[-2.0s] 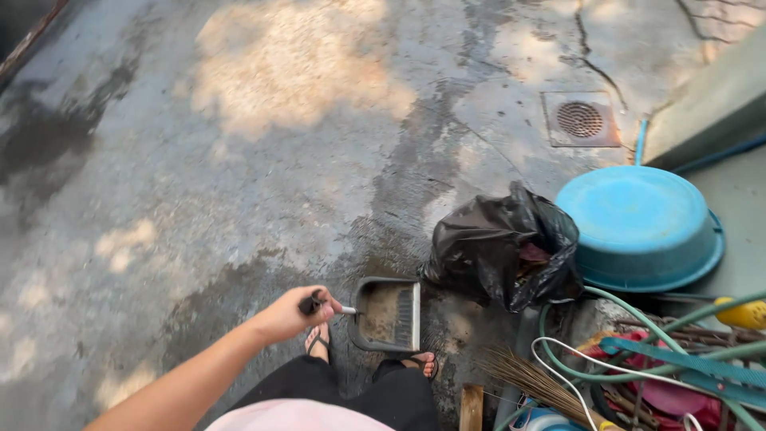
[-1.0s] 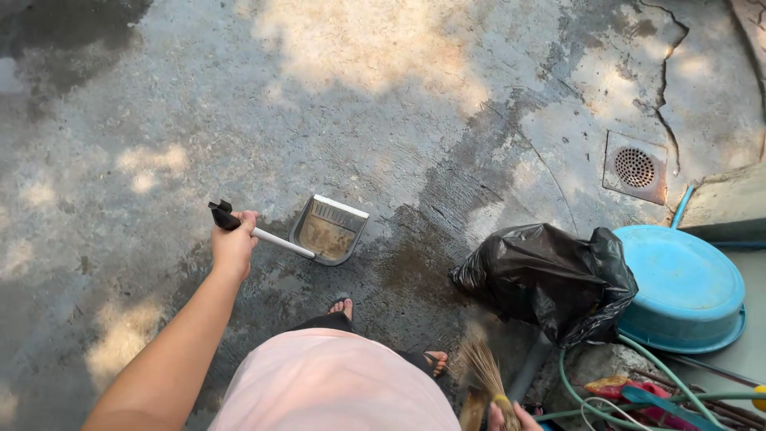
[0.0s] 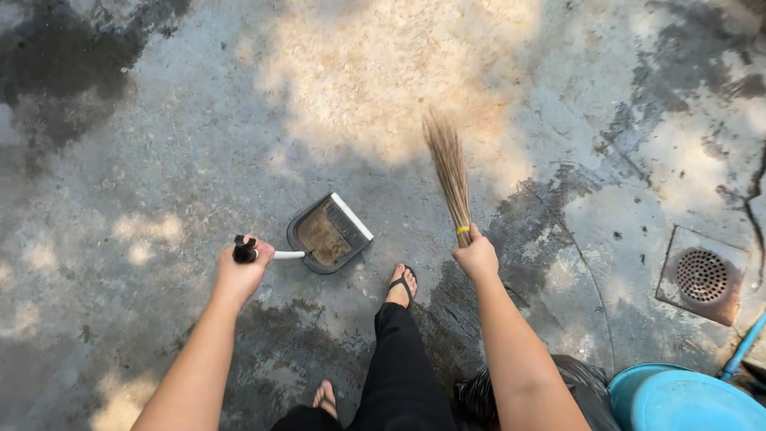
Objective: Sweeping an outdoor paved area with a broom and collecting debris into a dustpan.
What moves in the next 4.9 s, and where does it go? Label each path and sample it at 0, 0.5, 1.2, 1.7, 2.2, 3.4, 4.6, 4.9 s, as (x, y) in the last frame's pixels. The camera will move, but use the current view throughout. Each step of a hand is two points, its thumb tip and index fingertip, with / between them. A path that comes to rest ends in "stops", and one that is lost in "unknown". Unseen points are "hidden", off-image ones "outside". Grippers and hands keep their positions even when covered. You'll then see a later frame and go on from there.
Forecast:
gray long-handled dustpan: (324, 236) (340, 211) (419, 154) (526, 73) (581, 66) (596, 74) outside outside
stick broom with yellow band: (452, 186) (397, 238) (533, 262) (580, 252) (524, 193) (530, 157) (503, 105) (626, 116)
left hand: (269, 251)/(266, 254) (288, 230)/(285, 232) (353, 131)/(349, 129) (481, 43)/(485, 33) (542, 30)/(545, 22) (547, 15)/(554, 8) outside outside
right hand: (453, 257)/(469, 228) (423, 292)/(430, 271) (539, 319)/(557, 306) (584, 270)/(604, 276) (557, 192)/(562, 199) (607, 174)/(600, 176) (569, 89)/(565, 97) (702, 87)/(704, 99)

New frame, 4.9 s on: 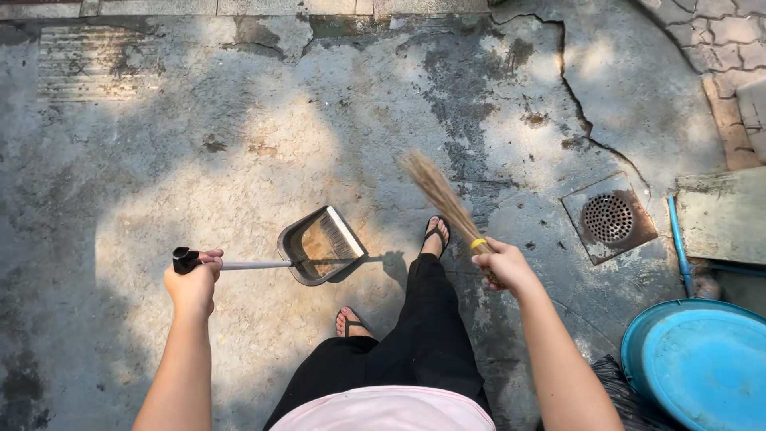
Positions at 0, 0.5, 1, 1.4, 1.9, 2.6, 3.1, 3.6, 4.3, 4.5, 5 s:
gray long-handled dustpan: (317, 248) (472, 102) (527, 63) (513, 72) (473, 87) (384, 39) (339, 19) (315, 11) (316, 23) (316, 20) outside
stick broom with yellow band: (450, 210) (610, 155) (534, 146) (540, 165) (510, 140) (459, 115) (430, 32) (421, 56) (410, 72) (391, 76) (401, 15)
left hand: (222, 264)/(217, 262) (401, 99)/(401, 95) (484, 72)/(491, 69) (470, 84)/(477, 78) (450, 94)/(456, 87) (367, 59)/(367, 53) (304, 37)/(304, 31) (287, 25)/(290, 16) (291, 27)/(295, 19) (287, 25)/(291, 17) (258, 3)/outside
right hand: (477, 261)/(487, 245) (600, 184)/(614, 188) (559, 191)/(561, 190) (554, 193)/(557, 196) (535, 171)/(540, 168) (472, 143)/(480, 141) (445, 69)/(454, 59) (445, 87)/(456, 83) (409, 104)/(424, 103) (414, 97)/(424, 95) (406, 44)/(419, 44)

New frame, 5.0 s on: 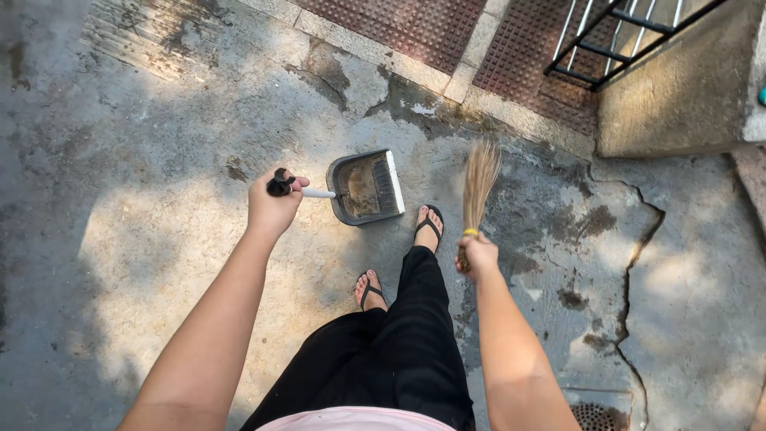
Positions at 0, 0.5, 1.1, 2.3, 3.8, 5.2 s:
gray long-handled dustpan: (361, 188) (356, 156) (231, 158) (99, 213) outside outside
stick broom with yellow band: (476, 200) (449, 182) (341, 77) (230, 179) (13, 203) outside
left hand: (296, 198)/(300, 195) (304, 172)/(307, 168) (155, 237)/(145, 238) (88, 219)/(86, 217) outside outside
right hand: (462, 246)/(479, 238) (463, 227)/(473, 216) (377, 108)/(389, 91) (268, 181)/(272, 177) (26, 186)/(40, 185) outside

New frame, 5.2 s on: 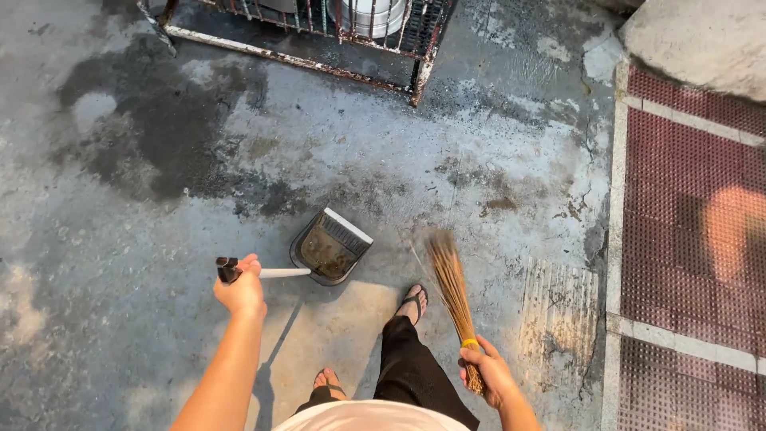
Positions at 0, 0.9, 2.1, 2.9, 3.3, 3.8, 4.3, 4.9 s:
gray long-handled dustpan: (327, 249) hidden (351, 88) hidden hidden (346, 118) (336, 86) (317, 74)
stick broom with yellow band: (457, 305) (468, 193) (457, 126) (499, 111) (456, 116) (456, 140) (411, 116) (406, 105)
right hand: (466, 356)/(474, 339) (438, 225)/(443, 224) (450, 169)/(463, 158) (502, 150)/(507, 139) (464, 164)/(466, 154) (451, 183)/(462, 174) (429, 156)/(430, 139) (430, 144)/(429, 131)

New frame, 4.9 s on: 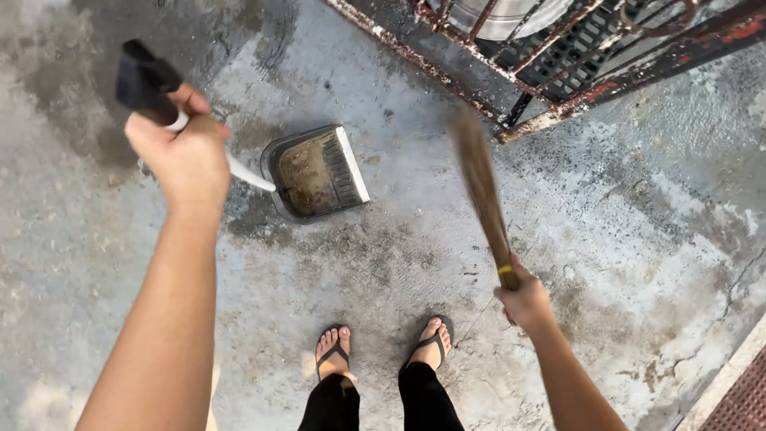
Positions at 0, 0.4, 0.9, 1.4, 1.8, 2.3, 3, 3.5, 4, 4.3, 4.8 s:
gray long-handled dustpan: (310, 174) (282, 186) (221, 238) (203, 241) (199, 279) (195, 278) (181, 273) (139, 288) (133, 277) (143, 276) (124, 223)
stick broom with yellow band: (486, 201) (448, 241) (354, 306) (351, 328) (419, 331) (365, 330) (373, 307) (311, 340) (313, 335) (350, 314) (361, 238)
left hand: (203, 131)/(201, 107) (162, 143)/(149, 118) (89, 259)/(55, 238) (91, 281)/(76, 272) (52, 350)/(25, 347) (54, 343)/(37, 333) (51, 342)/(36, 334) (62, 331)/(33, 328) (57, 334)/(26, 331) (31, 339)/(1, 338) (16, 295)/outside
right hand: (493, 303)/(503, 266) (484, 356)/(494, 300) (376, 408)/(382, 365) outside/(373, 406) (403, 421)/(419, 394) outside/(372, 419) (372, 405)/(394, 364) outside/(350, 391) outside/(352, 391) outside/(401, 375) (365, 324)/(381, 293)

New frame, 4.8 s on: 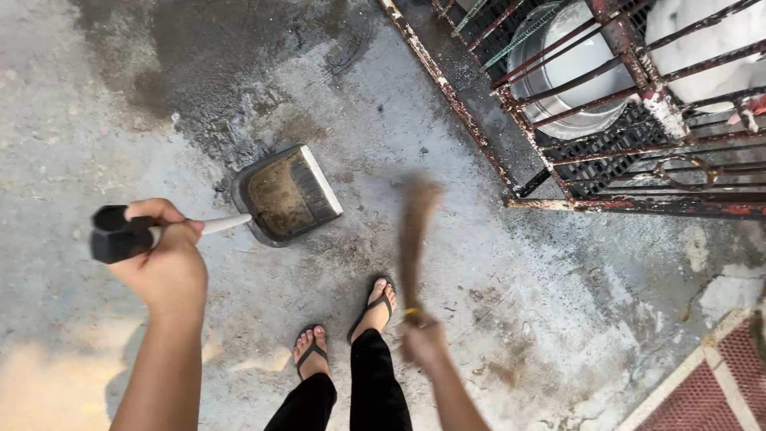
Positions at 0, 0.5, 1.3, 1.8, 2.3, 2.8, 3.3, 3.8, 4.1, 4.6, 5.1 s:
gray long-handled dustpan: (283, 198) (318, 132) (324, 78) (327, 79) (327, 74) (317, 72) (317, 76) (325, 67) (322, 75) (291, 94) (255, 166)
stick broom with yellow band: (412, 254) (491, 233) (454, 200) (474, 212) (438, 200) (438, 230) (446, 155) (438, 164) (452, 158) (450, 183) (423, 181)
left hand: (175, 235)/(173, 219) (192, 142)/(184, 132) (283, 40)/(291, 24) (275, 45)/(282, 27) (280, 43)/(286, 27) (277, 52)/(281, 36) (278, 72)/(277, 58) (285, 62)/(294, 46) (290, 68)/(298, 55) (230, 75)/(243, 73) (169, 221)/(164, 206)
right hand: (404, 329)/(415, 305) (481, 312)/(502, 284) (475, 289)/(487, 257) (466, 295)/(486, 263) (456, 291)/(470, 250) (466, 329)/(477, 292) (398, 181)/(420, 176) (460, 241)/(467, 208) (469, 241)/(477, 209) (455, 265)/(470, 233) (434, 267)/(444, 240)

